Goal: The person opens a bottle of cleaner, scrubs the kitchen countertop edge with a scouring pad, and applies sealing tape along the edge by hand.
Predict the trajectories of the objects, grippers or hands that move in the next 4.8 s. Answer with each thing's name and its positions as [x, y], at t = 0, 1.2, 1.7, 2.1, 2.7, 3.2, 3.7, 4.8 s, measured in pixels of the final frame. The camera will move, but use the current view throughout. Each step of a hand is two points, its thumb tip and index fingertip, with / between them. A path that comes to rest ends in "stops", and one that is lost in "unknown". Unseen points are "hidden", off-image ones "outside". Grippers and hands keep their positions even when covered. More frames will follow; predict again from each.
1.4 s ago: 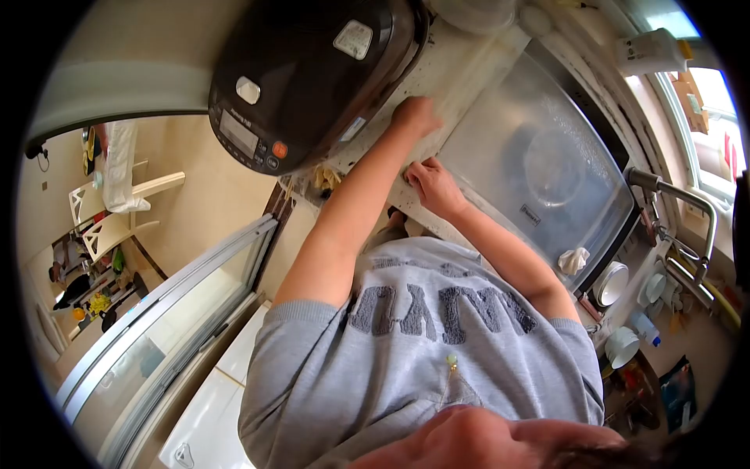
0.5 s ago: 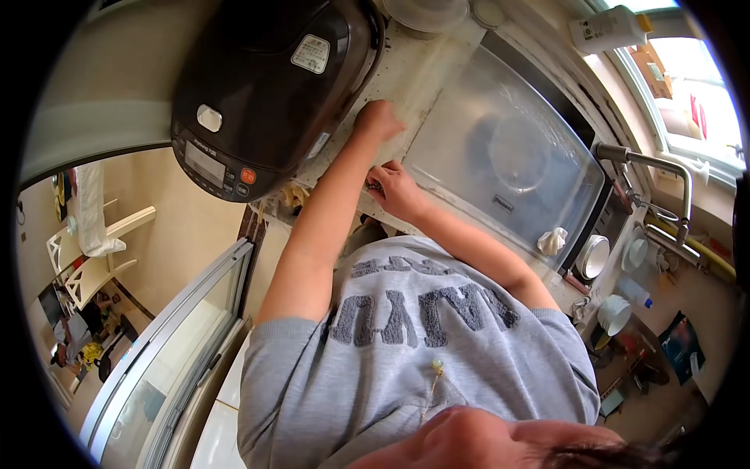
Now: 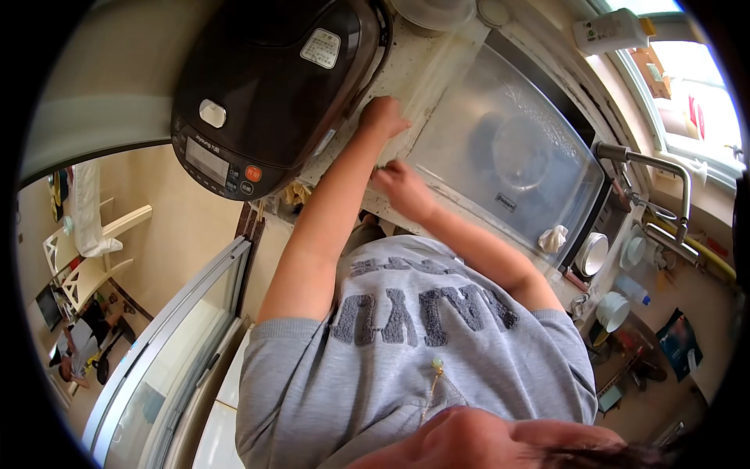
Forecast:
steel wool scouring pad: [377, 174] [386, 183] [379, 180] [389, 183] [378, 175] [405, 189] hidden [433, 91]
large clear plastic lid: [492, 148] [495, 149] [495, 147] [496, 147] [497, 148] [502, 151] [508, 165] [502, 156]
left hand: [409, 125]/[391, 119] [409, 123]/[392, 120] [410, 127]/[389, 130] [409, 125]/[391, 123] [411, 124]/[394, 118] [411, 124]/[391, 122] [411, 123]/[390, 122] [395, 114]/[388, 122]
right hand: [391, 185]/[383, 175] [387, 186]/[387, 182] [386, 186]/[385, 182] [388, 185]/[389, 184] [384, 175]/[385, 172] [410, 197]/[412, 196] [442, 216]/[443, 214] [433, 95]/[433, 92]

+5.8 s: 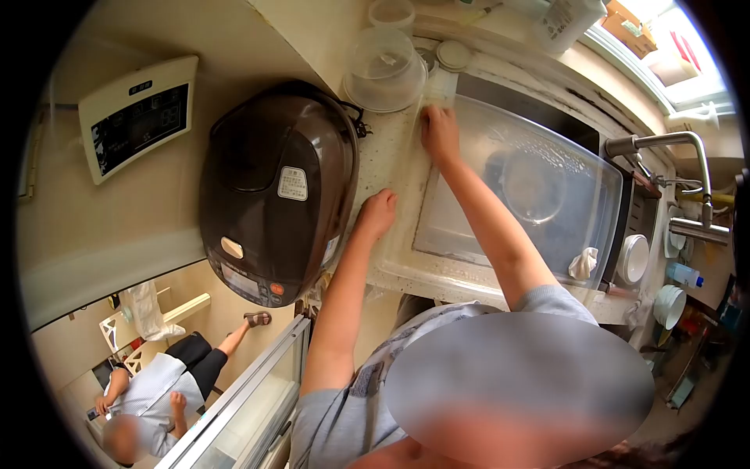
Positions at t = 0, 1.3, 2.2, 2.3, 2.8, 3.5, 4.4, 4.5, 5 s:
steel wool scouring pad: [424, 116] [400, 230] [393, 255] [429, 263] [492, 279] [417, 239] [398, 226] [406, 192] [396, 233]
large clear plastic lid: [507, 193] [516, 197] [513, 209] [513, 209] [516, 212] [517, 209] [509, 204] [509, 206] [510, 211]
left hand: [394, 196]/[390, 199] [396, 187]/[392, 205] [400, 182]/[393, 204] [400, 181]/[393, 203] [405, 182]/[391, 204] [403, 180]/[392, 204] stops
right hand: [431, 114]/[430, 110] [409, 236]/[401, 227] [402, 269]/[396, 265] [432, 276]/[426, 272] [485, 286]/[485, 287] [425, 245]/[425, 244] [401, 237]/[395, 223] [406, 218]/[400, 204] [395, 252]/[392, 243]

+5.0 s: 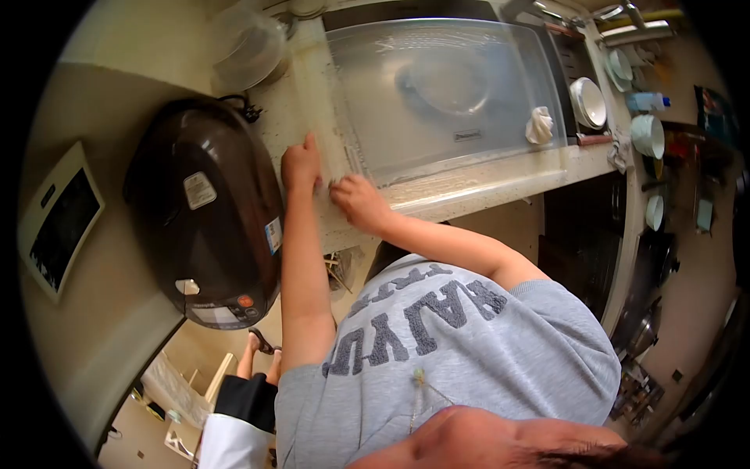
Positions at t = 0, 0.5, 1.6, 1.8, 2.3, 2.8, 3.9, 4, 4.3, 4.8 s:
steel wool scouring pad: [334, 188] [466, 160] [461, 181] [480, 177] [466, 181] [485, 175] [424, 195] [429, 192] [474, 180] [479, 179]
large clear plastic lid: [435, 108] [447, 108] [474, 110] stops
left hand: [310, 133]/[316, 165] [322, 140]/[310, 160] [458, 188]/[463, 189] [472, 184]/[477, 186] [467, 185]/[472, 187] [481, 182]/[485, 184] [420, 201]/[428, 192] [424, 197]/[433, 192] [467, 186]/[472, 184] [472, 185]/[477, 185]
right hand: [344, 206]/[335, 199] [456, 169]/[460, 153] [511, 172]/[513, 148] stops

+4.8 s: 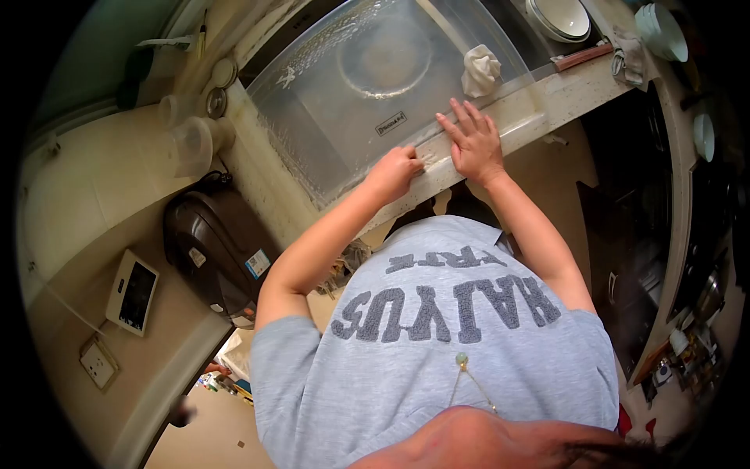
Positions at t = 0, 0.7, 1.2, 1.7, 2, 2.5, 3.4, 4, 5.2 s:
left hand: [411, 174]/[418, 171] [436, 158]/[443, 154] [423, 166]/[429, 163] [415, 173]/[420, 172] [421, 169]/[429, 168] [413, 175]/[418, 174] [426, 167]/[428, 164] [430, 165]/[436, 165] [398, 181]/[406, 180]
right hand: [458, 142]/[440, 116] [457, 141]/[442, 115] [466, 137]/[456, 115] stops

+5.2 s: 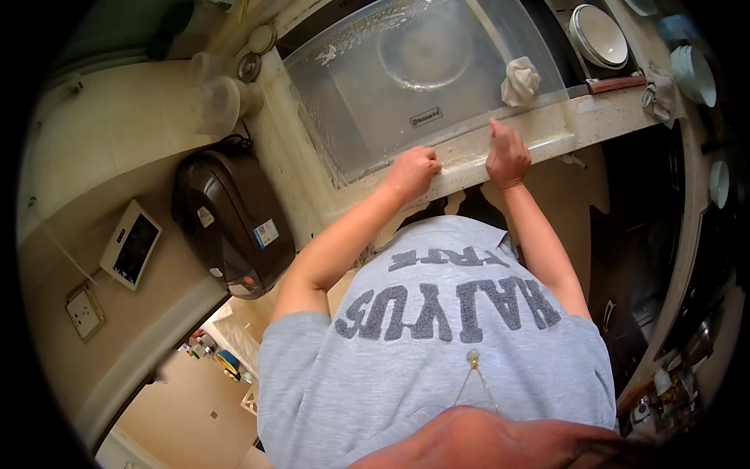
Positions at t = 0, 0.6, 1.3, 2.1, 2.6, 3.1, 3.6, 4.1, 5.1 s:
steel wool scouring pad: hidden hidden hidden hidden [451, 161] [492, 148] [531, 137] [497, 85] [542, 138]
crumpled white cloth: [520, 82] [520, 82] [520, 82] [520, 82] [520, 82] [520, 82] [520, 82] [451, 48] [450, 54]
large clear plastic lid: [418, 94] [419, 92] [419, 91] [415, 97] [426, 89] [449, 76] [456, 67] [447, 74] [457, 76]
left hand: [423, 172]/[431, 173] [411, 180]/[416, 180] [463, 139]/[466, 138] [387, 190]/[389, 189] [453, 167]/[456, 166] [516, 147]/[519, 148] [532, 143]/[536, 143] [503, 87]/[506, 86] [543, 142]/[548, 143]
right hand: [497, 140]/[491, 118] [497, 142]/[491, 120] [499, 141]/[493, 120] [499, 142]/[492, 121] [566, 127]/[573, 109] [574, 119]/[576, 99] [580, 116]/[579, 102] [581, 127]/[584, 120] [571, 129]/[573, 136]

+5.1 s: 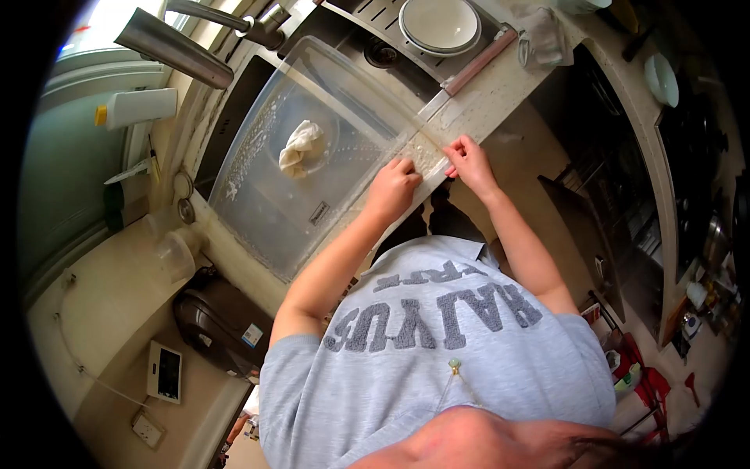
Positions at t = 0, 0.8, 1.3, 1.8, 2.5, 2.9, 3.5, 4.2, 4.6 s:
steel wool scouring pad: [415, 177] [426, 164] [444, 162] [419, 139] [430, 147] [433, 147] hidden hidden hidden
left hand: [417, 180]/[422, 178] [419, 178]/[425, 177] [441, 159]/[441, 155] [421, 138]/[418, 136] [430, 159]/[431, 154] [429, 158]/[432, 154] [421, 141]/[423, 139] [406, 132]/[409, 131] [408, 134]/[413, 131]

